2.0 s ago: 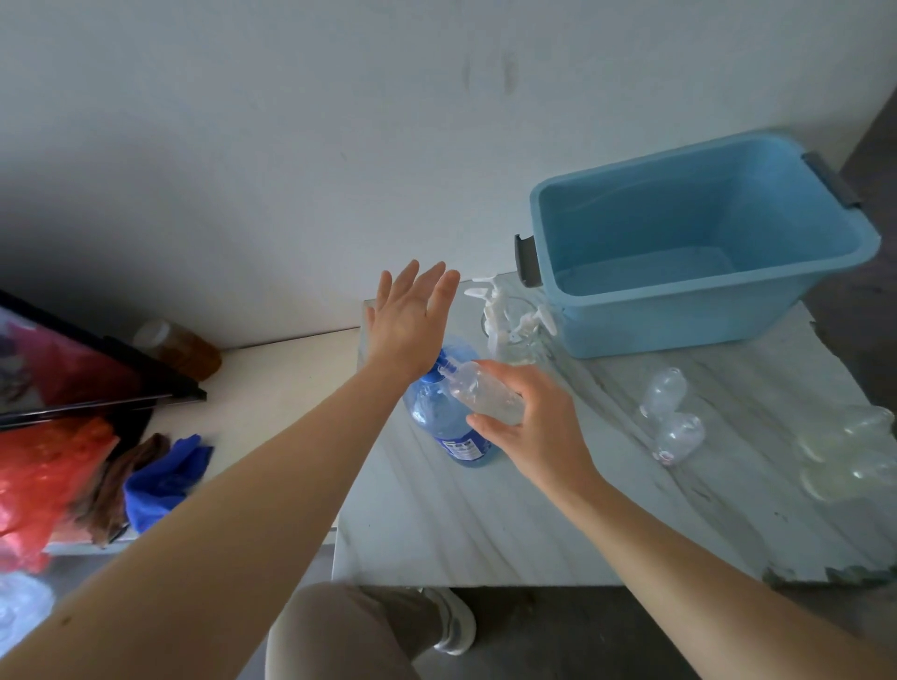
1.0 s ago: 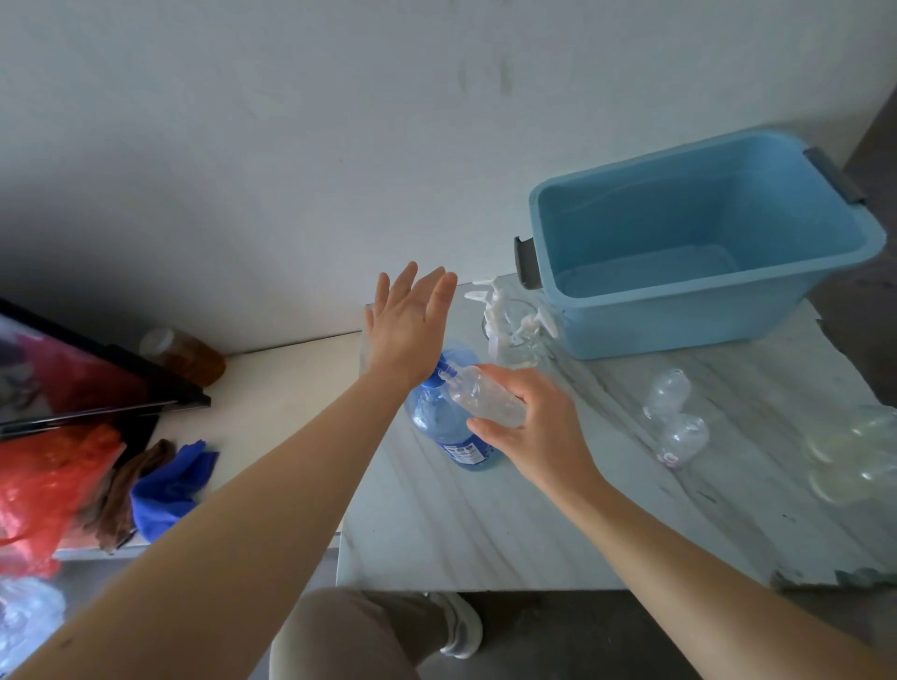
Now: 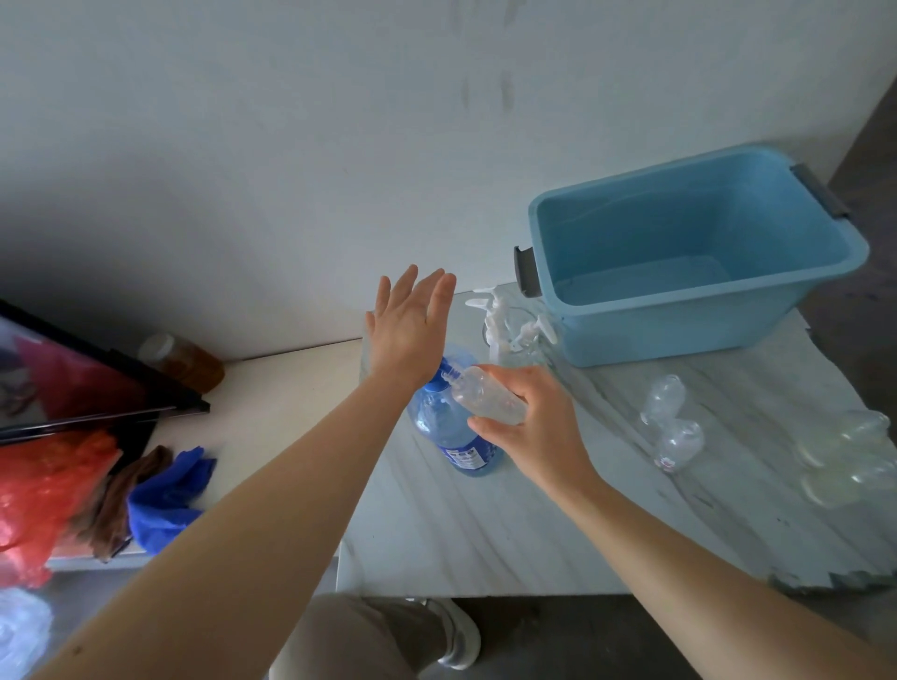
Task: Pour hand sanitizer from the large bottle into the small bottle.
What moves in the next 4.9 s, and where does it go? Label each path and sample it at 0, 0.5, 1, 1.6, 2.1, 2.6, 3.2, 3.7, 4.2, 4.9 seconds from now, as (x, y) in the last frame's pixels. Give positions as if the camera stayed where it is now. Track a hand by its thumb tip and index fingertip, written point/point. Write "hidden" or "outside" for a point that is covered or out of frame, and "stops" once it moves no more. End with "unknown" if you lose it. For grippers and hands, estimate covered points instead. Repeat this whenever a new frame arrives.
small clear plastic bottle: (489, 397) (485, 395) (484, 405) (720, 472) (786, 512) (768, 479) stops
small clear plastic bottle: (678, 444) (678, 444) (678, 444) (678, 444) (678, 444) (680, 440) (636, 441) (582, 425) (513, 403) (495, 396)
left hand: (444, 278)/(437, 267) (438, 268)/(430, 254) (439, 272)/(422, 249) (568, 343)/(572, 309) (689, 458)/(679, 404) (690, 447)/(675, 410) (634, 443)/(616, 402) (575, 434)/(555, 367) (415, 277)/(412, 256) (455, 278)/(450, 270)
right hand: (470, 417)/(471, 369) (463, 419)/(472, 373) (461, 432)/(474, 386) (679, 488)/(721, 447) (751, 520)/(780, 477) (746, 491)/(777, 444) (633, 481)/(654, 419) (573, 456)/(586, 397) (513, 439)/(516, 396) (493, 424)/(488, 384)

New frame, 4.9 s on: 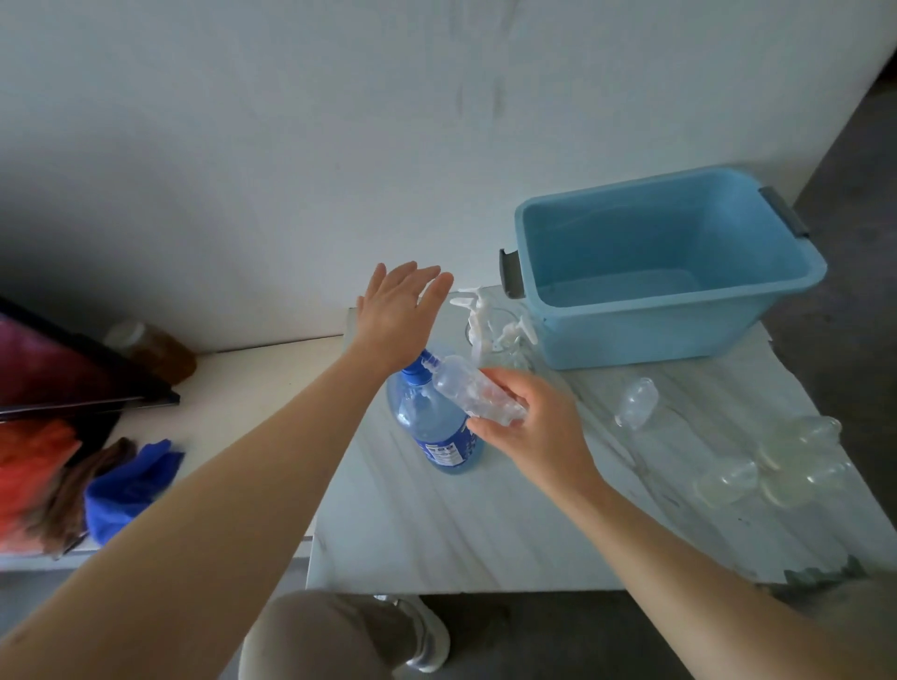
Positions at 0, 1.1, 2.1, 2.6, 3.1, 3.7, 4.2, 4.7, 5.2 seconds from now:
left hand: (442, 274)/(436, 268) (443, 273)/(436, 254) (445, 273)/(421, 240) (441, 275)/(421, 240) (444, 274)/(432, 247) (436, 260)/(423, 230) (441, 279)/(426, 257) (439, 263)/(423, 231) (438, 278)/(425, 258)

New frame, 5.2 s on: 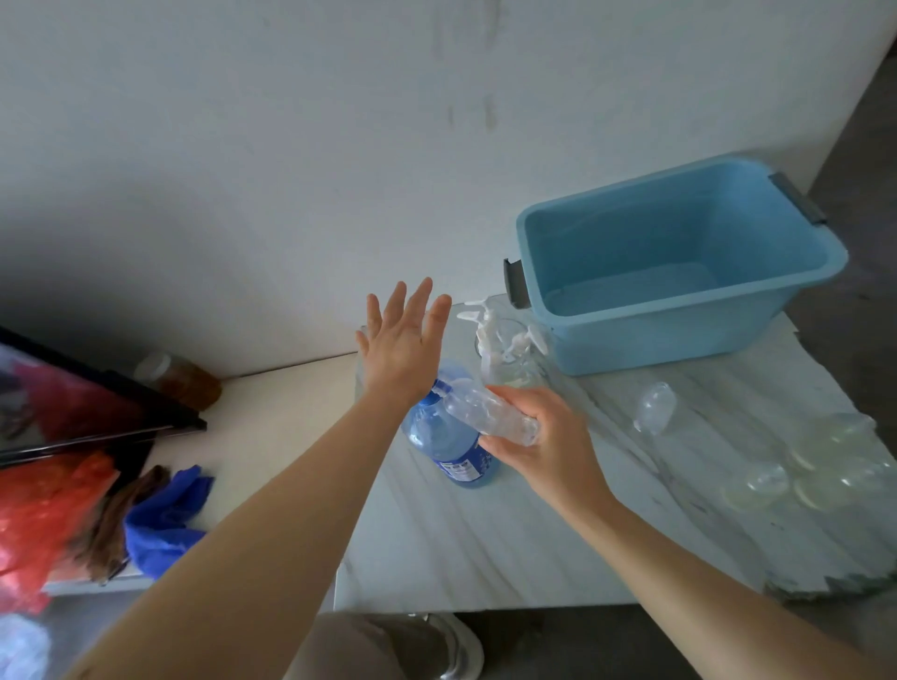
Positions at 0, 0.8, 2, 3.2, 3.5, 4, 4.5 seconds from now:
left hand: (440, 298)/(427, 278) (441, 288)/(427, 263) (441, 299)/(432, 275) (441, 302)/(434, 282) (435, 296)/(428, 278) (429, 281)/(426, 270) (437, 293)/(429, 285)

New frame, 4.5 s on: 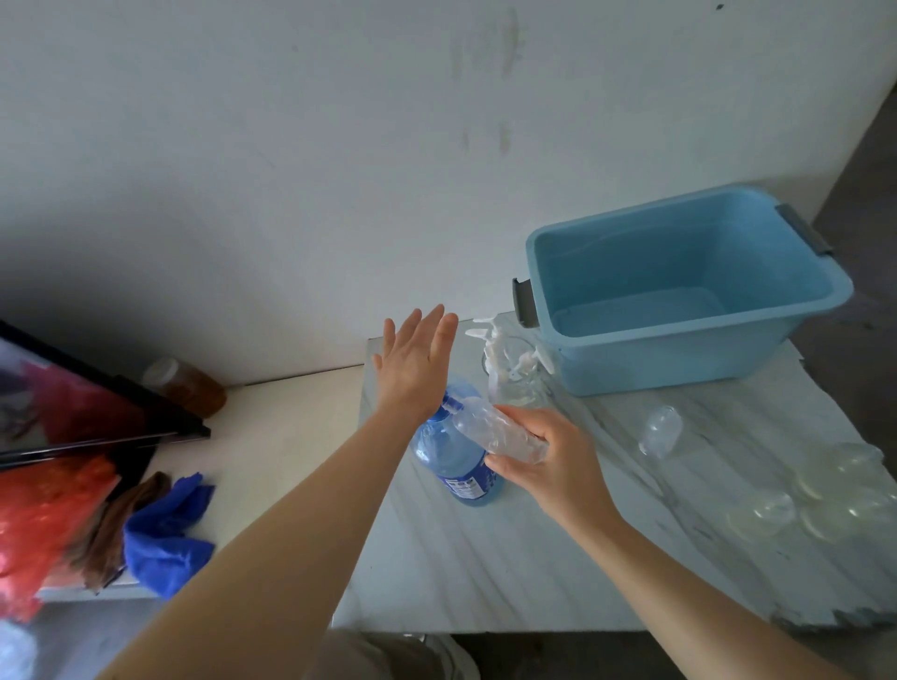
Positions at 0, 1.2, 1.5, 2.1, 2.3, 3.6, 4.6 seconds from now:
left hand: (448, 311)/(440, 302) (446, 313)/(436, 294) (442, 302)/(432, 279) (449, 319)/(438, 299) (447, 314)/(435, 296) (443, 301)/(432, 274) (450, 304)/(443, 274)

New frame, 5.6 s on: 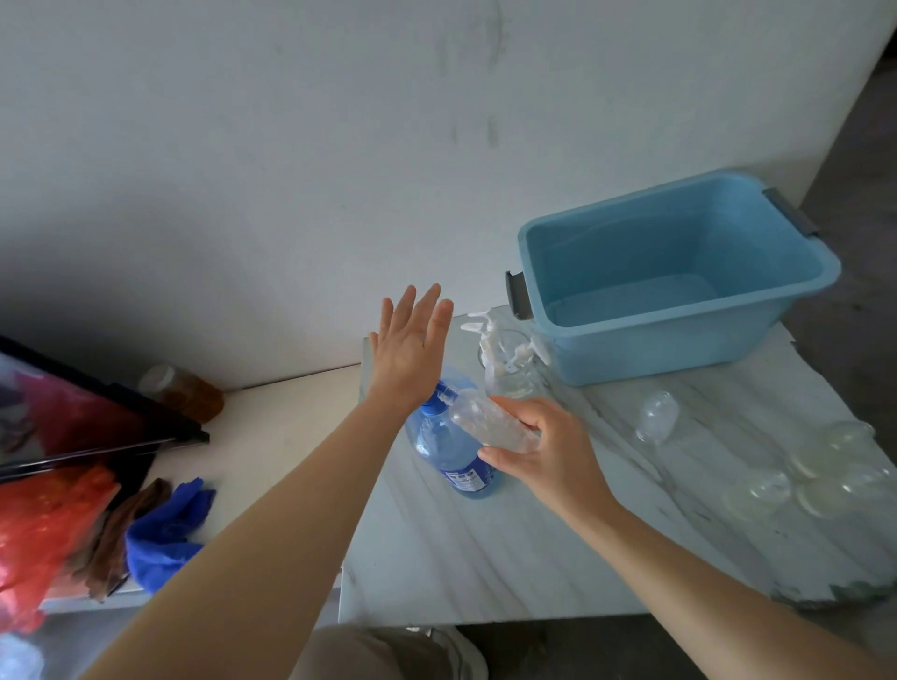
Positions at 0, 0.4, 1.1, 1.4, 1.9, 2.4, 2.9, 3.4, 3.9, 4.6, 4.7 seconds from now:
small clear plastic bottle: (493, 422) (492, 419) (490, 421) (489, 419) (492, 428) (489, 423) (523, 429) (684, 406) (769, 402) (724, 426) (724, 426)
left hand: (442, 301)/(436, 282) (444, 298)/(437, 282) (440, 302)/(433, 283) (440, 297)/(434, 282) (447, 311)/(439, 297) (433, 294)/(426, 277) (425, 294)/(417, 274) (539, 336)/(550, 304) (654, 431)/(643, 388) (676, 417)/(649, 358) (673, 415)/(647, 354)
right hand: (482, 451)/(480, 403) (482, 449)/(481, 399) (482, 451)/(482, 403) (480, 448)/(480, 400) (483, 456)/(482, 407) (476, 454)/(481, 406) (515, 458)/(515, 415) (653, 434)/(677, 391) (747, 430)/(762, 396) (715, 455)/(710, 408) (717, 452)/(709, 393)

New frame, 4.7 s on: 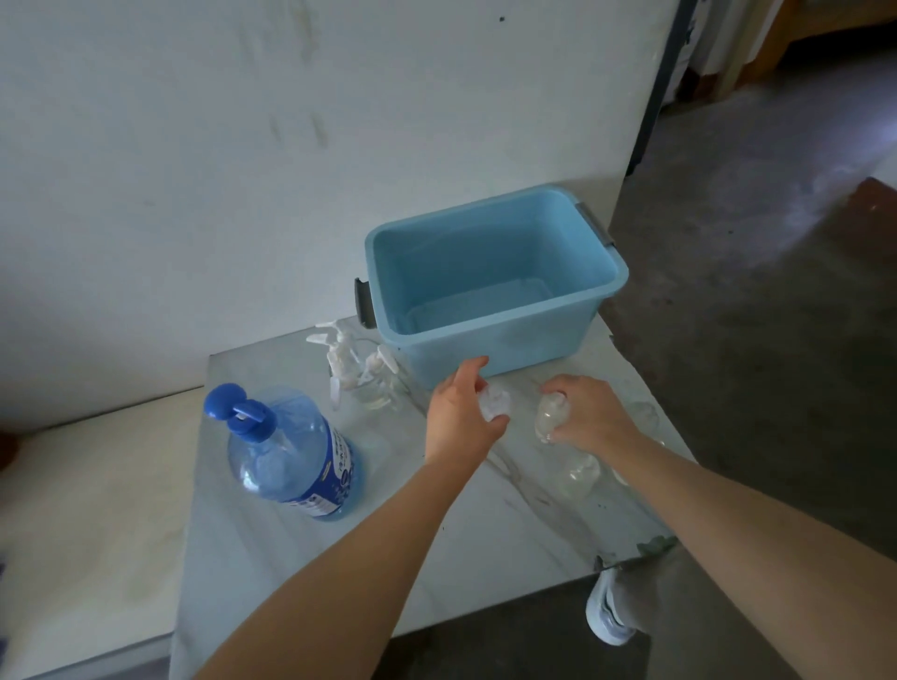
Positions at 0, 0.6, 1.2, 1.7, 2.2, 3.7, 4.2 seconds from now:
small clear plastic bottle: (493, 404) (448, 398) (357, 454) (317, 449) (306, 448) (319, 454) (310, 443)
left hand: (507, 412)/(482, 356) (454, 401)/(418, 327) (220, 336)/(220, 310) (240, 311)/(236, 292) (261, 316)/(265, 295) (265, 326)/(272, 302) (250, 306)/(258, 276)
right hand: (548, 441)/(542, 387) (440, 437)/(454, 367) (361, 495)/(360, 441) (317, 493)/(313, 450) (297, 488)/(292, 446) (308, 492)/(307, 444) (307, 481)/(303, 434)

